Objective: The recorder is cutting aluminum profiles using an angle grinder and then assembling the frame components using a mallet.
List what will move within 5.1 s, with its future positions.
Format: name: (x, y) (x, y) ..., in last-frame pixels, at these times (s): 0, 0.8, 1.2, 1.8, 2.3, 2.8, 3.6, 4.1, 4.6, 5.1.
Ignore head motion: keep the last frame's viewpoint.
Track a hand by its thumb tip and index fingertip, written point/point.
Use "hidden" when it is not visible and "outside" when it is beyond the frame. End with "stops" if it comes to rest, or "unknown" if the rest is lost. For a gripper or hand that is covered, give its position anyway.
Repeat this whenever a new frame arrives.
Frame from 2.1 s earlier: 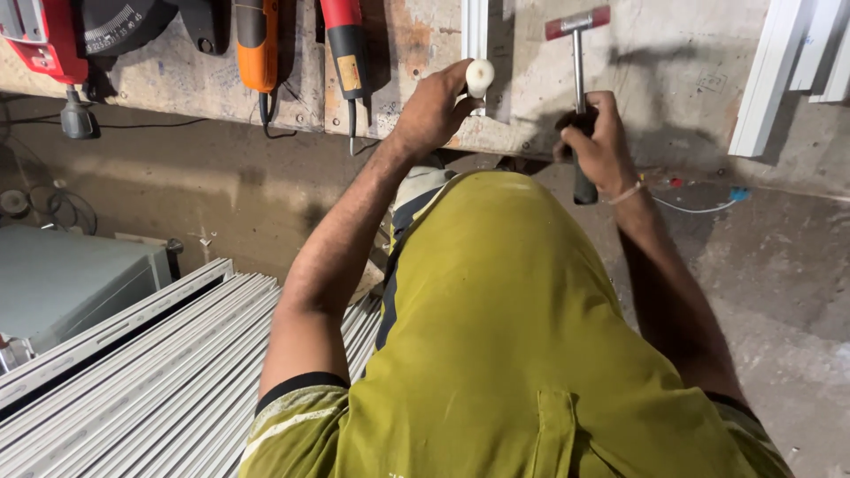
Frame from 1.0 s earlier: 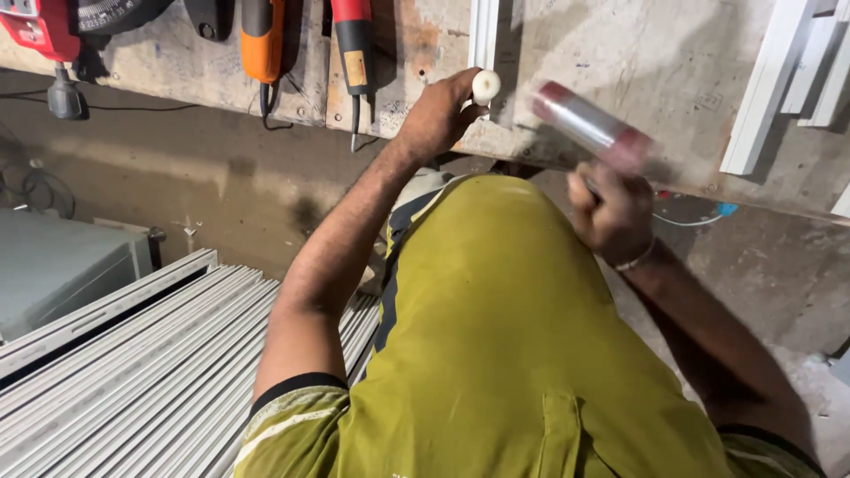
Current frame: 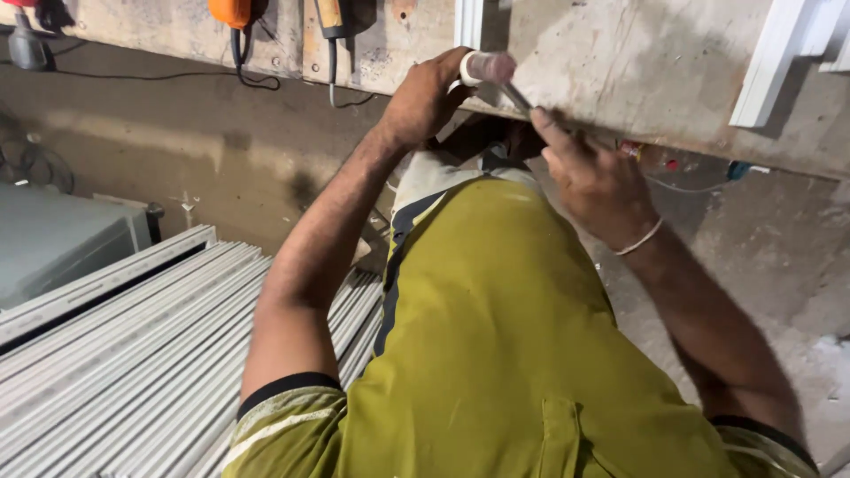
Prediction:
red-headed mallet with steel shaft: (526, 106) (513, 71) (513, 73) (538, 76) (576, 76) (513, 83) (533, 77) (513, 83) stops
white-handled chisel: (471, 70) (447, 50) (470, 61) (486, 71) (489, 71) (445, 71) (486, 67) (466, 63) (479, 63) (485, 63)
left hand: (471, 89)/(476, 64) (472, 80)/(475, 52) (480, 80)/(476, 48) (488, 85)/(488, 53) (491, 89)/(491, 67) (454, 78)/(458, 58) (486, 88)/(485, 52) (480, 80)/(479, 50) (488, 82)/(482, 52) (490, 82)/(487, 47)
right hand: (551, 151)/(546, 106) (540, 111)/(521, 67) (536, 110)/(519, 67) (542, 110)/(550, 60) (574, 118)/(587, 69) (531, 119)/(526, 74) (542, 112)/(544, 65) (528, 110)/(522, 70) stops

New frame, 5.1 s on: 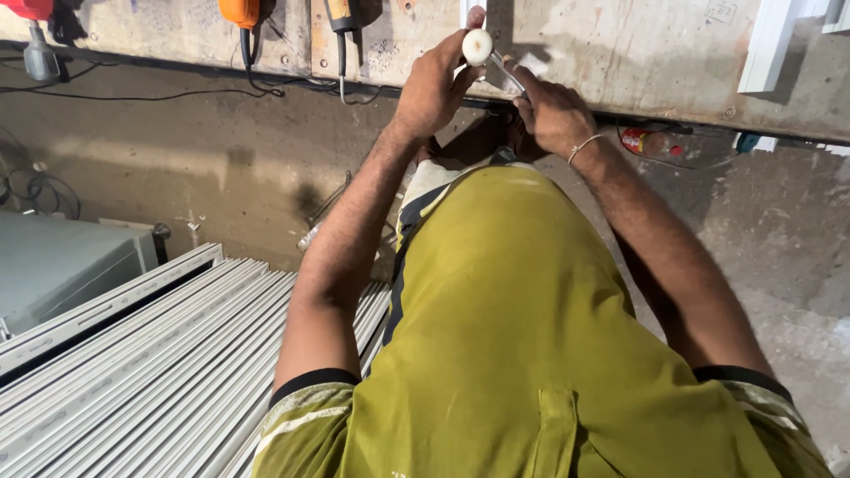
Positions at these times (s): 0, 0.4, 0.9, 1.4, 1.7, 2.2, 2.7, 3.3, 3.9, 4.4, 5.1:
red-headed mallet with steel shaft: (509, 74) (513, 74) (577, 90) (546, 89) (543, 88) (585, 105) (609, 50) (612, 65) stops
white-handled chisel: (477, 52) (480, 52) (490, 54) (487, 53) (488, 54) (397, 32) (480, 32) (472, 94) (453, 102) (447, 112) (442, 101)
long white aluminum profile: (471, 16) (471, 16) (471, 16) (471, 16) (471, 16) (471, 16) (471, 16) outside (463, 7) (462, 20) (469, 19)
left hand: (482, 71)/(478, 35) (485, 72)/(481, 38) (491, 74)/(488, 39) (486, 74)/(485, 38) (487, 75)/(486, 38) (405, 35)/(400, 13) (486, 53)/(467, 50) (476, 110)/(462, 99) (476, 105)/(475, 107) (464, 116)/(466, 121) (465, 107)/(469, 107)
right hand: (517, 100)/(516, 65) (519, 101)/(519, 62) (580, 136)/(591, 92) (557, 138)/(568, 96) (556, 138)/(560, 97) (567, 136)/(591, 93) (565, 84)/(578, 66) (494, 73)/(507, 72) (480, 74)/(496, 79) (478, 75)/(496, 80) (486, 70)/(508, 77)

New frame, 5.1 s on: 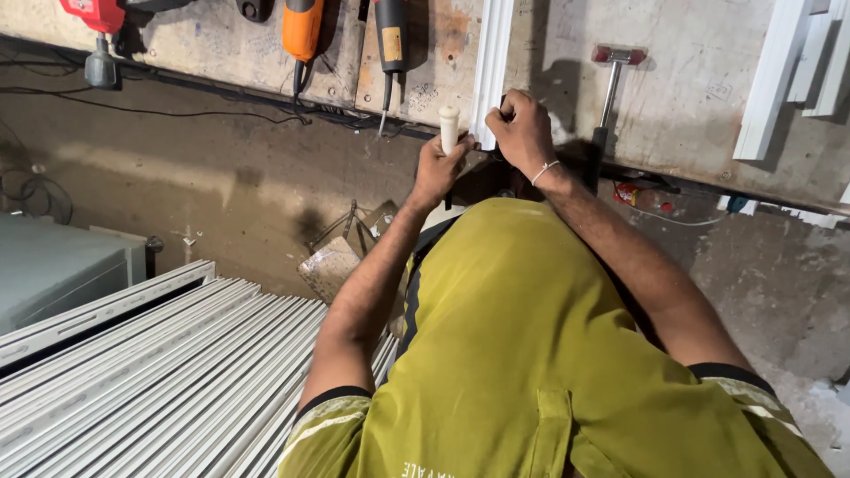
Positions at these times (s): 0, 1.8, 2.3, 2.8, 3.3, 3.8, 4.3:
red-headed mallet with steel shaft: (607, 109) (607, 109) (607, 109) (607, 109) (607, 109) (566, 111) (568, 110)
white-handled chisel: (449, 135) (423, 103) (446, 83) outside (488, 16) (489, 62) (496, 64)
long white aluminum profile: (493, 66) (592, 137) (499, 60) (477, 21) (488, 21) (504, 11) (508, 30)
left hand: (469, 143)/(473, 143) (417, 73)/(419, 62) (466, 96)/(454, 87) (481, 0)/outside (478, 36)/(468, 19) (505, 84)/(510, 63) (495, 73)/(513, 71)

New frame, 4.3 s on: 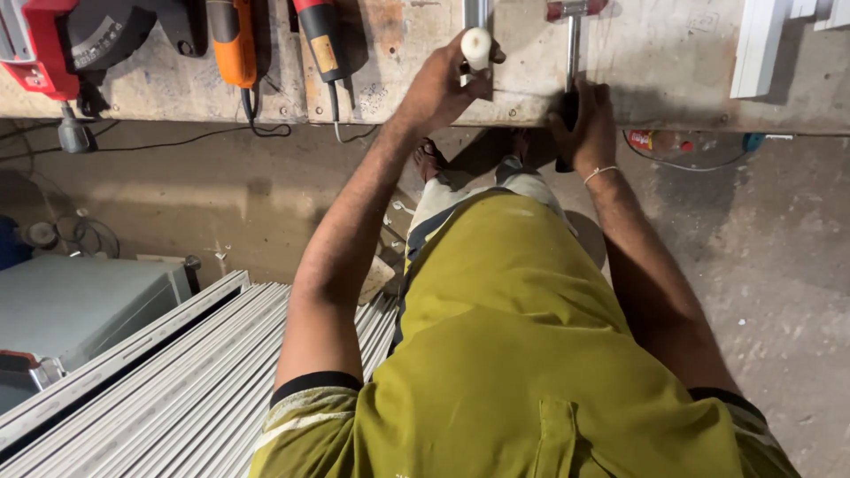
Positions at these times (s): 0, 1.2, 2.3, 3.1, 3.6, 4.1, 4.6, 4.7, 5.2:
red-headed mallet with steel shaft: (571, 73) (564, 90) (590, 91) (599, 37) (638, 14) (592, 20) (573, 20) (585, 4) (636, 14)
white-handled chisel: (477, 52) (478, 5) outside outside outside outside outside outside outside
long white aluminum profile: (477, 19) outside outside outside stops
left hand: (477, 62)/(497, 54) (491, 25)/(495, 1) outside outside outside outside outside outside outside
right hand: (552, 118)/(576, 78) (565, 121)/(574, 102) (592, 91)/(593, 95) (624, 51)/outside (639, 47)/outside (610, 50)/outside (603, 52)/outside (612, 46)/outside (613, 31)/outside

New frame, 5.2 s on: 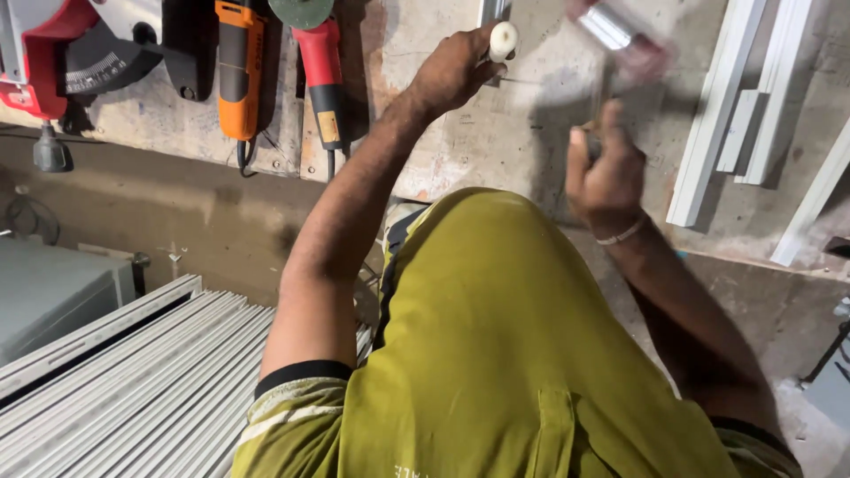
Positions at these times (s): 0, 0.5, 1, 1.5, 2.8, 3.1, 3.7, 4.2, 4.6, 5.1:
red-headed mallet with steel shaft: (602, 104) (507, 76) (511, 84) (514, 85) (506, 79) (510, 81) (510, 83) (511, 84) (512, 84) (551, 77)
white-handled chisel: (501, 45) (462, 63) (480, 53) (486, 54) (474, 49) (479, 48) stops
left hand: (505, 69)/(507, 40) (477, 78)/(480, 57) (490, 70)/(493, 30) (495, 77)/(493, 44) (489, 68)/(494, 29) (488, 69)/(485, 39) (488, 72)/(483, 44) stops
right hand: (567, 137)/(592, 90) (520, 115)/(515, 68) (520, 117)/(516, 68) (523, 119)/(521, 68) (515, 116)/(513, 72) (516, 117)/(516, 70) (516, 119)/(519, 71) (515, 120)/(518, 73) (516, 119)/(520, 72) (552, 124)/(558, 76)

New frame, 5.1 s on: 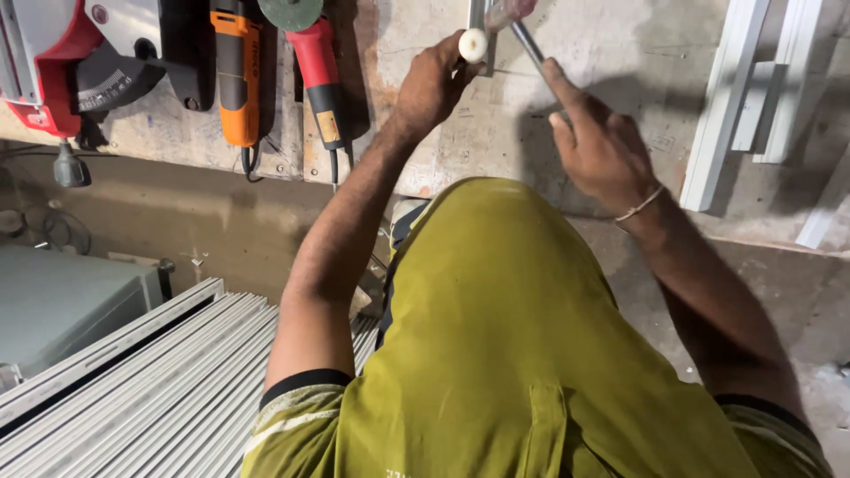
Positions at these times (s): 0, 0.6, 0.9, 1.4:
red-headed mallet with steel shaft: (545, 69) (550, 98) (535, 76) (551, 86)
right hand: (549, 117)/(552, 67) (539, 131)/(558, 86) stops

